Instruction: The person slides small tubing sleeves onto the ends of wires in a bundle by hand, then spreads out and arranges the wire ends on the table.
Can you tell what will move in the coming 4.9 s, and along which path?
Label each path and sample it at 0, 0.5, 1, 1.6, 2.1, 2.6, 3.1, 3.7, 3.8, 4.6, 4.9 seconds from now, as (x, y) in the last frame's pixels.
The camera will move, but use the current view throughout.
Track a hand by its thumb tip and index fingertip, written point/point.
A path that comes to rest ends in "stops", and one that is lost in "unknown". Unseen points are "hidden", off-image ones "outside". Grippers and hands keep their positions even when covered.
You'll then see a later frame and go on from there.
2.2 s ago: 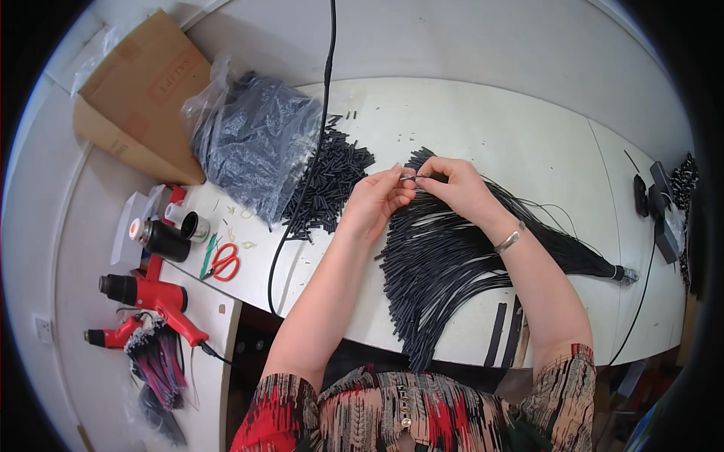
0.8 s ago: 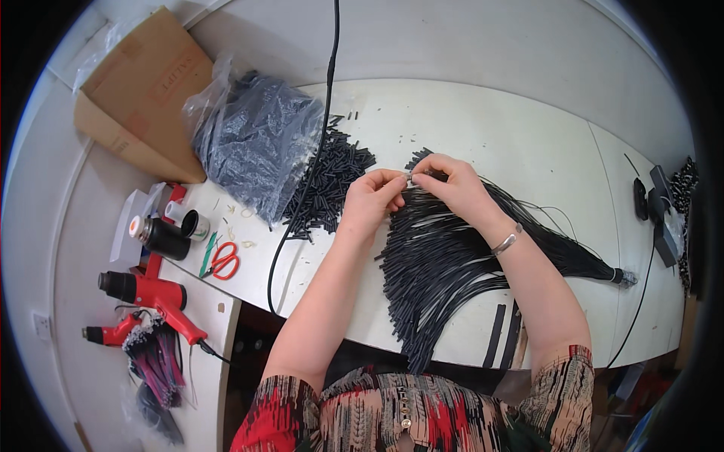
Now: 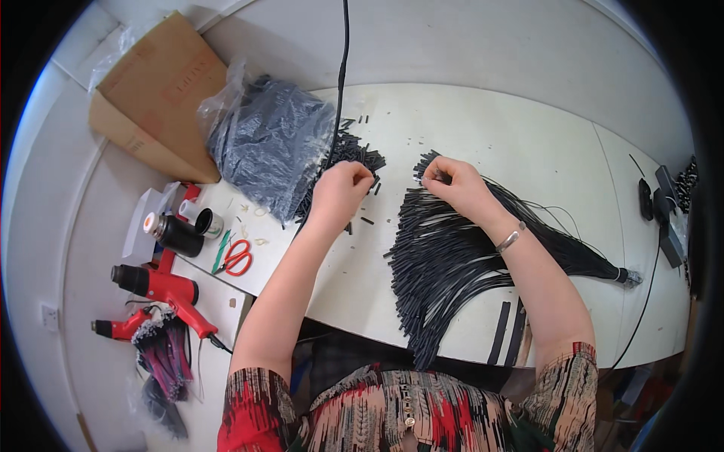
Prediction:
small black tubing sleeve: hidden (397, 177) (413, 175) (412, 176) (409, 175) (419, 179) (420, 180) hidden hidden hidden hidden
left hand: (370, 180)/(366, 178) (394, 181)/(391, 181) (405, 171)/(413, 175) (405, 169)/(413, 179) (395, 163)/(412, 174) (405, 167)/(422, 178) (397, 161)/(421, 175) (428, 162)/(440, 172) (423, 162)/(434, 174) (419, 177)/(419, 181) (414, 178)/(414, 180)
right hand: (425, 183)/(430, 185) (424, 181)/(427, 183) (426, 180)/(429, 181) (427, 180)/(430, 182) (429, 179)/(433, 179) (429, 182)/(433, 183) (429, 183)/(434, 183) (452, 169)/(452, 169) (447, 167)/(448, 170) (429, 185)/(431, 180) (428, 183)/(432, 179)

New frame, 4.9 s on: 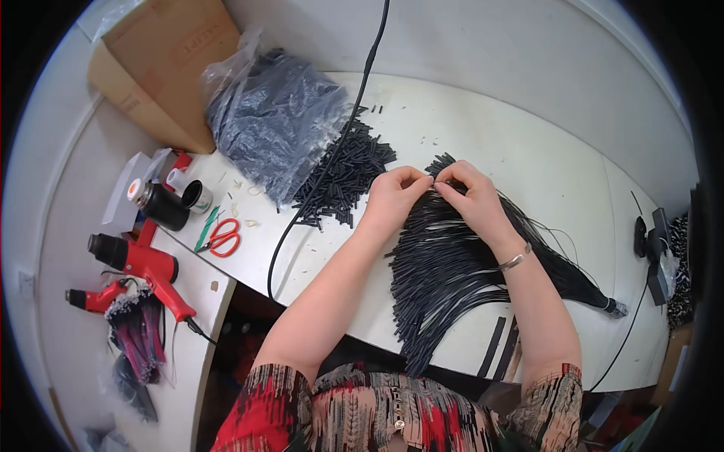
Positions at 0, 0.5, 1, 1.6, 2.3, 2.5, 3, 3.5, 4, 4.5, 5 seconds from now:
small black tubing sleeve: hidden (372, 215) (422, 170) (425, 180) (427, 183) (426, 183) (439, 185) hidden hidden hidden hidden
small black tubing sleeve: hidden hidden hidden hidden hidden hidden hidden hidden hidden (387, 176) (421, 169)
left hand: (426, 179)/(424, 181) (368, 217)/(368, 209) (417, 172)/(421, 172) (419, 175)/(426, 180) (414, 166)/(429, 178) (414, 167)/(429, 180) (431, 184)/(426, 178) (426, 181)/(421, 184) (374, 159)/(373, 157) (384, 177)/(379, 176) (416, 169)/(418, 169)

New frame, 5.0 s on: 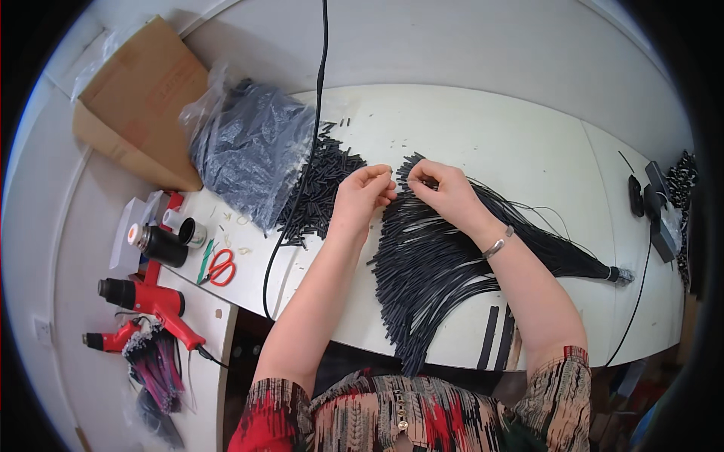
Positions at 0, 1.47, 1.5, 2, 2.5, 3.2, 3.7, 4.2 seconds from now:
small black tubing sleeve: hidden hidden hidden hidden (368, 201) (398, 178) (399, 179) (405, 183)
left hand: (388, 174)/(391, 174) (389, 173)/(404, 179) (390, 174)/(404, 180) (399, 181)/(396, 177) (361, 200)/(358, 196) (387, 175)/(396, 178) (390, 175)/(397, 181) (401, 182)/(405, 189)

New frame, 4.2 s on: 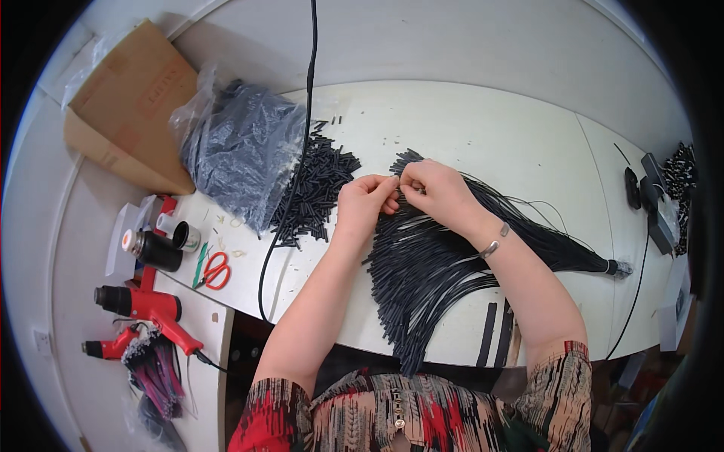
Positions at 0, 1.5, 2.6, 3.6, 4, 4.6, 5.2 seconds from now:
left hand: (395, 179)/(400, 186) (405, 186)/(400, 180) (343, 167)/(343, 165) (384, 171)/(392, 175) (389, 172)/(396, 177) (382, 166)/(398, 172) (388, 171)/(386, 163)

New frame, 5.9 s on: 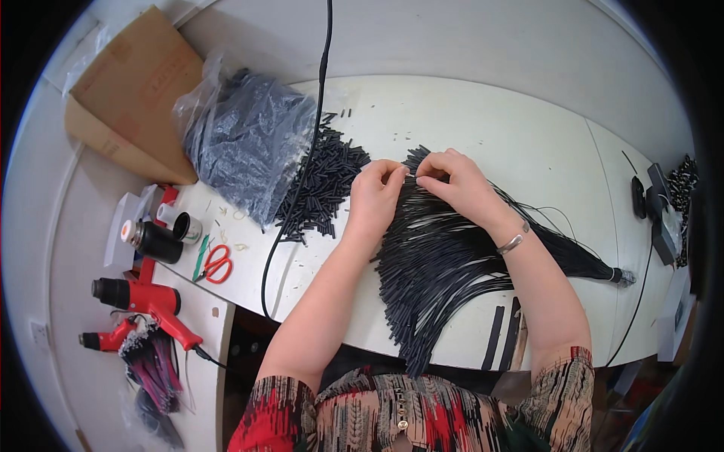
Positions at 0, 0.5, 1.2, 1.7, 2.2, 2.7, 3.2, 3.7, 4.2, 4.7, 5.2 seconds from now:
small black tubing sleeve: hidden hidden hidden (400, 170) (408, 176) (415, 178) (411, 178) (408, 175) (411, 180) (411, 177) hidden
left hand: (402, 171)/(400, 172) (343, 181)/(343, 176) (365, 175)/(359, 175) (394, 166)/(401, 169) (404, 171)/(408, 177) (412, 177)/(412, 186) (406, 171)/(411, 180) (402, 168)/(409, 177) (404, 171)/(410, 180) (399, 165)/(414, 173) (371, 154)/(386, 157)
right hand: (423, 183)/(425, 179) (421, 178)/(425, 176) (420, 180)/(423, 180) (418, 180)/(420, 179) (424, 186)/(429, 187) (428, 190)/(434, 192) (426, 188)/(434, 190) (423, 186)/(432, 187) stops

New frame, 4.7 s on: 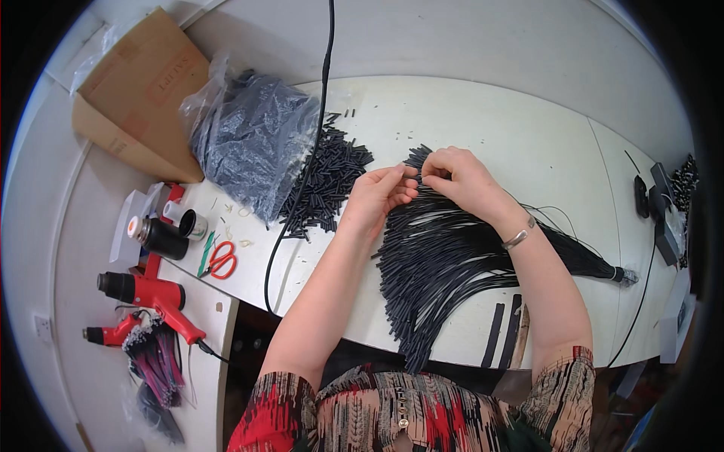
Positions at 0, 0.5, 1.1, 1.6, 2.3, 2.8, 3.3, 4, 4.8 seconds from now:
left hand: (401, 164)/(416, 172) (373, 153)/(388, 157) (371, 148)/(386, 150) (376, 193)/(377, 175) (383, 213)/(382, 192) (384, 214)/(384, 193) (385, 212)/(385, 191) (382, 216)/(380, 196) (381, 213)/(380, 193)
right hand: (428, 180)/(434, 179) (428, 180)/(434, 181) (429, 174)/(434, 173) (421, 203)/(424, 201) (416, 210)/(419, 205) (416, 208)/(420, 205) (415, 206)/(419, 205) (414, 205)/(415, 205) (413, 205)/(414, 202)

